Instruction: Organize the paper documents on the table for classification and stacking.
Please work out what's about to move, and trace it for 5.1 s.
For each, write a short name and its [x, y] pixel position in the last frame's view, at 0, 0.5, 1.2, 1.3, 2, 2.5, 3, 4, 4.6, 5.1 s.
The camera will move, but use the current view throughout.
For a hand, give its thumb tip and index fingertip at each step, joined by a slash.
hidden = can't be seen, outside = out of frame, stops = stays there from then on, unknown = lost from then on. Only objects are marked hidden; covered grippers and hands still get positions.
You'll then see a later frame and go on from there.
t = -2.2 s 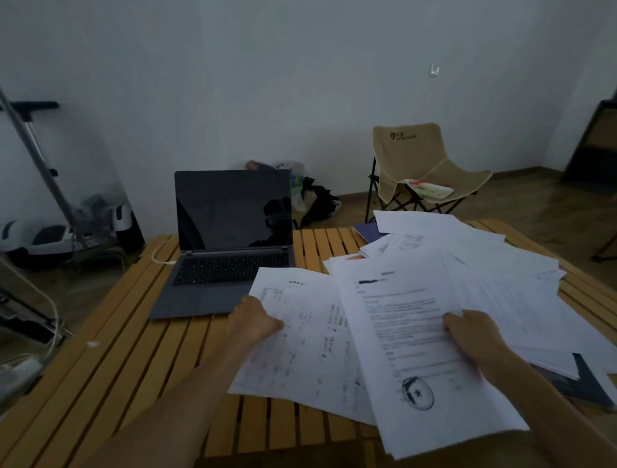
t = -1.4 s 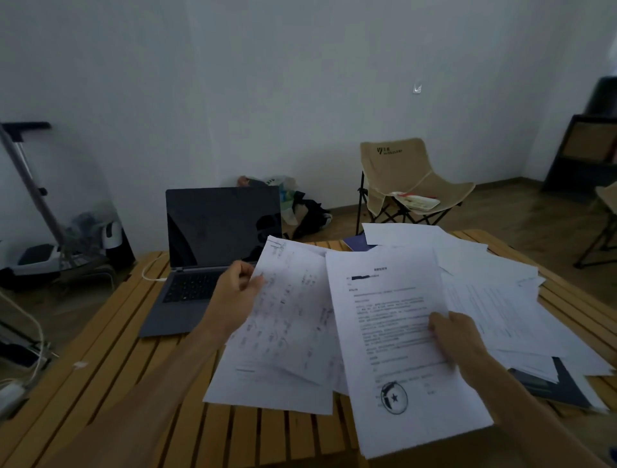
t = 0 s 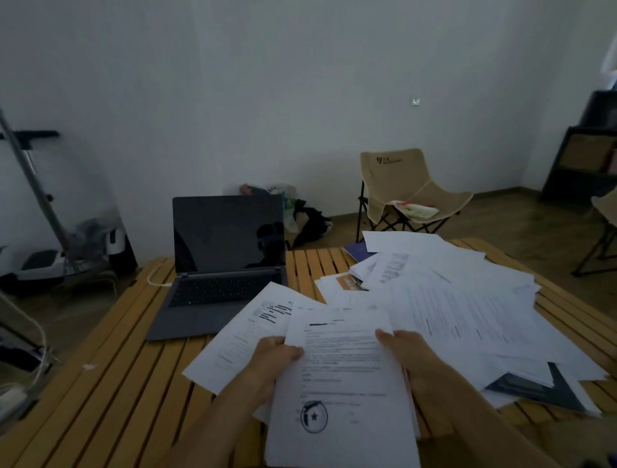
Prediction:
stamped letter paper stack: [342, 386] [337, 283] [330, 301] [315, 298] [275, 351] [259, 347] [254, 344] stops
printed sheet with section headings: [453, 314] [453, 314] [453, 314] [453, 314] [453, 314] [454, 336] [468, 324] [337, 354] [355, 386] [360, 415]
mostly blank form sheet: hidden hidden hidden hidden hidden hidden hidden [414, 328] [406, 325] [345, 354]
left hand: [304, 356]/[305, 350] [296, 270]/[290, 258] [286, 308]/[290, 299] [270, 298]/[267, 295] [235, 337]/[226, 332] [217, 349]/[204, 345] [393, 346]/[367, 339] [264, 314]/[268, 300] [289, 325]/[269, 318] [312, 345]/[291, 329]
right hand: [379, 336]/[378, 346] [367, 284]/[362, 262] [348, 324]/[346, 310] [339, 319]/[335, 306] [399, 351]/[403, 332] [419, 354]/[430, 349] [476, 360]/[507, 357] [446, 348]/[479, 343] [398, 384]/[401, 378] [360, 380]/[364, 391]

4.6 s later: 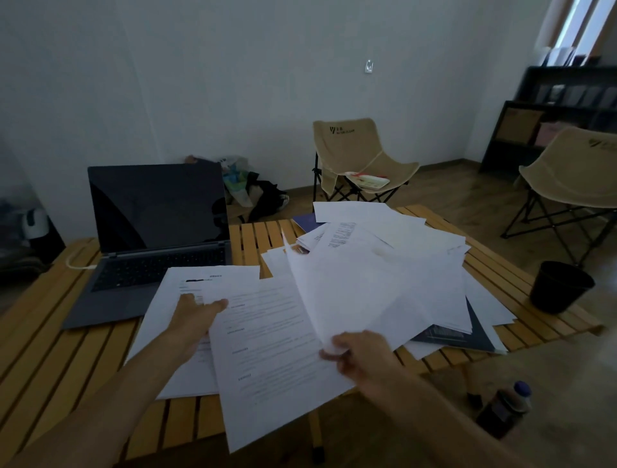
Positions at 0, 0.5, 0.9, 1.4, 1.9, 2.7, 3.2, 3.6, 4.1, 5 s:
printed sheet with section headings: [270, 352] [263, 389] [280, 385] [289, 383] [249, 378] [287, 365] [314, 328] [305, 359] hidden hidden
mostly blank form sheet: [342, 290] [284, 323] [272, 331] [273, 328] [351, 347] hidden hidden hidden hidden hidden
sheet with a few printed lines: [405, 309] [405, 309] [367, 299] [362, 288] [281, 317] [285, 325] [296, 319] [294, 329] hidden hidden
yellow-stained sheet: hidden [427, 271] [427, 271] [427, 271] [427, 271] [397, 277] [397, 289] [401, 307] [293, 331] [284, 330]
left hand: [227, 299]/[207, 294] [252, 317]/[231, 303] [231, 325]/[228, 299] [235, 324]/[229, 297] [233, 289]/[253, 296] [252, 318]/[236, 291] [260, 318]/[244, 288] [263, 321]/[240, 285] [240, 285]/[263, 296] [242, 297]/[239, 290]
right hand: [334, 346]/[338, 339] [295, 346]/[302, 355] [392, 313]/[425, 304] [407, 292]/[415, 292] [263, 383]/[256, 350] [360, 296]/[366, 302] [368, 274]/[387, 249] [400, 260]/[399, 249] [250, 322]/[258, 316] [402, 291]/[442, 283]

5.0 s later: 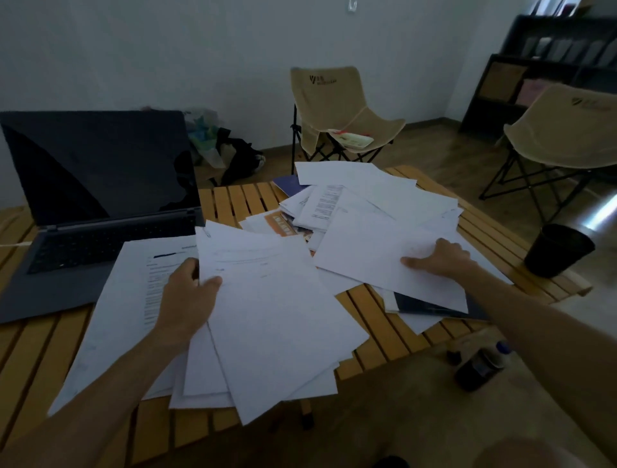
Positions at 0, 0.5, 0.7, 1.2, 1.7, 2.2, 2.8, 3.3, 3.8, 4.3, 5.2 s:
yellow-stained sheet: [275, 318] [312, 302] [314, 296] hidden hidden hidden hidden hidden hidden hidden hidden
printed table form sheets: [390, 256] [400, 260] [405, 262] [346, 280] [340, 273] [351, 183] [339, 207] [411, 192] [463, 200] [425, 243] [457, 268]
printed sheet with bold headings: [333, 173] [333, 173] [333, 173] [333, 173] [333, 173] [333, 173] [333, 173] [333, 173] [333, 173] [340, 178] [384, 233]
left hand: [219, 275]/[215, 267] [250, 266]/[238, 247] [259, 268]/[244, 250] [241, 231]/[269, 250] [266, 231]/[272, 213] [277, 179]/[277, 147] [276, 190]/[280, 177] [332, 159]/[346, 168] [359, 194]/[350, 182] [349, 190]/[336, 182] [349, 223]/[349, 217]
right hand: [397, 260]/[437, 250] [404, 249]/[428, 228] [428, 231]/[433, 221] [299, 303]/[293, 297] [349, 266]/[366, 242] [360, 185]/[357, 172] [344, 269]/[344, 266] [411, 242]/[402, 233] [474, 249]/[469, 243] [481, 295]/[491, 288] [473, 249]/[469, 273]

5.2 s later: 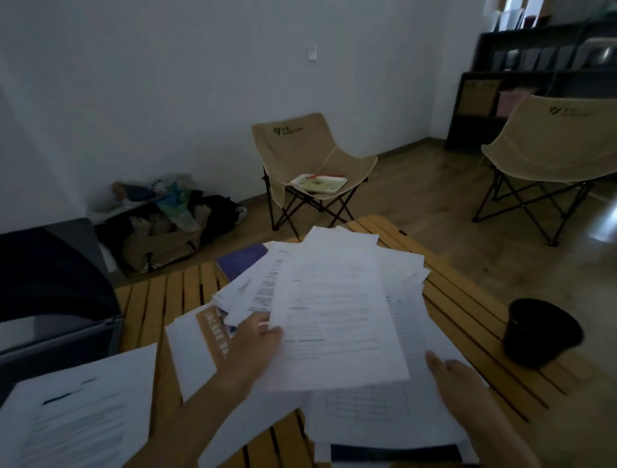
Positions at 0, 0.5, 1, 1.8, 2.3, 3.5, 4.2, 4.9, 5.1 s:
printed sheet with bold headings: [333, 318] [383, 363] [388, 349] [432, 356] [414, 342] hidden hidden hidden hidden
printed sheet with short paragraphs: [395, 265] [358, 263] [361, 260] [367, 370] [345, 358] [184, 416] [183, 416] [168, 442] [172, 437]
sheet with handwritten diagrams: hidden hidden hidden [349, 281] [349, 281] [349, 281] [329, 313] [295, 400] [318, 375]
left hand: [276, 326]/[278, 316] [311, 263]/[292, 264] [314, 257]/[307, 258] [395, 314]/[393, 323] [350, 357]/[336, 327] [145, 426]/[140, 391] [147, 424]/[122, 397] [147, 448]/[107, 426] [137, 446]/[101, 421]
right hand: [426, 349]/[427, 379] [453, 412]/[465, 410] [440, 362]/[444, 370] [446, 390]/[435, 392] [403, 379]/[415, 365] [278, 378]/[276, 362] [359, 347]/[354, 341] [304, 390]/[321, 386] [316, 349]/[346, 315]

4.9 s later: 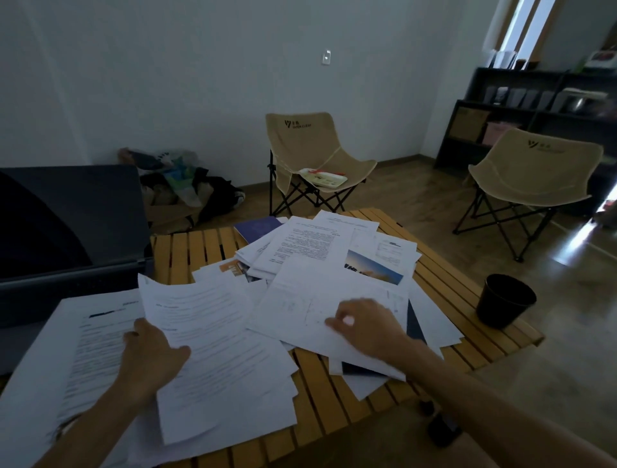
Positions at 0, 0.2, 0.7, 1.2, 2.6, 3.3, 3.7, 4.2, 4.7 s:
sheet with handwritten diagrams: [328, 314] [333, 313] [339, 317] [318, 307] [237, 309] [211, 344] [211, 344] hidden hidden
printed sheet with title and list: hidden hidden hidden hidden [136, 380] [59, 246] [231, 344] [196, 337] [198, 342]
densely printed text sheet: hidden hidden hidden hidden [311, 334] [311, 334] [311, 334] [311, 334] [330, 323]
left hand: [193, 351]/[155, 335] [181, 352]/[149, 331] [220, 340]/[194, 303] [235, 327]/[225, 319] [115, 323]/[99, 304] [61, 218]/[65, 204] [173, 349]/[184, 356] [136, 349]/[135, 325] [245, 372]/[238, 333]
right hand: [325, 318]/[336, 321] [330, 297]/[352, 278] [334, 302]/[356, 279] [346, 271]/[345, 278] [277, 289]/[273, 284] [260, 288]/[249, 271] [268, 315]/[258, 307] [251, 301]/[246, 295] [329, 299]/[361, 280]

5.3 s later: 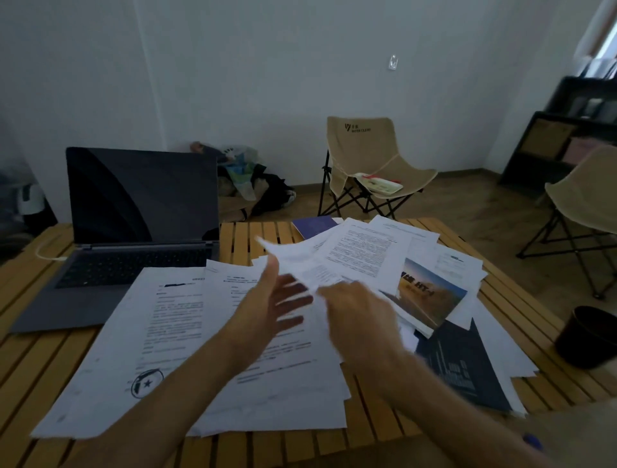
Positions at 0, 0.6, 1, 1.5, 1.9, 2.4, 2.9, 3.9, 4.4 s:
densely printed text sheet: [328, 280] [308, 331] [297, 315] [319, 367] [359, 292] [317, 302] [231, 263] hidden [294, 276]
printed paragraph sheet: hidden hidden hidden hidden hidden hidden [318, 301] [284, 129] hidden
left hand: [280, 263]/[309, 282] [253, 285]/[256, 281] [247, 278]/[249, 275] [329, 286]/[329, 278] [246, 260]/[246, 266] [239, 286]/[239, 283] [147, 266]/[148, 267] [214, 256]/[218, 250] [218, 299]/[210, 290]
right hand: [318, 311]/[311, 295] [342, 324]/[354, 307] [355, 302]/[362, 317] [342, 303]/[347, 319] [369, 284]/[377, 278] [336, 302]/[328, 301] [360, 288]/[352, 299] [351, 235]/[336, 232] [357, 266]/[361, 268]

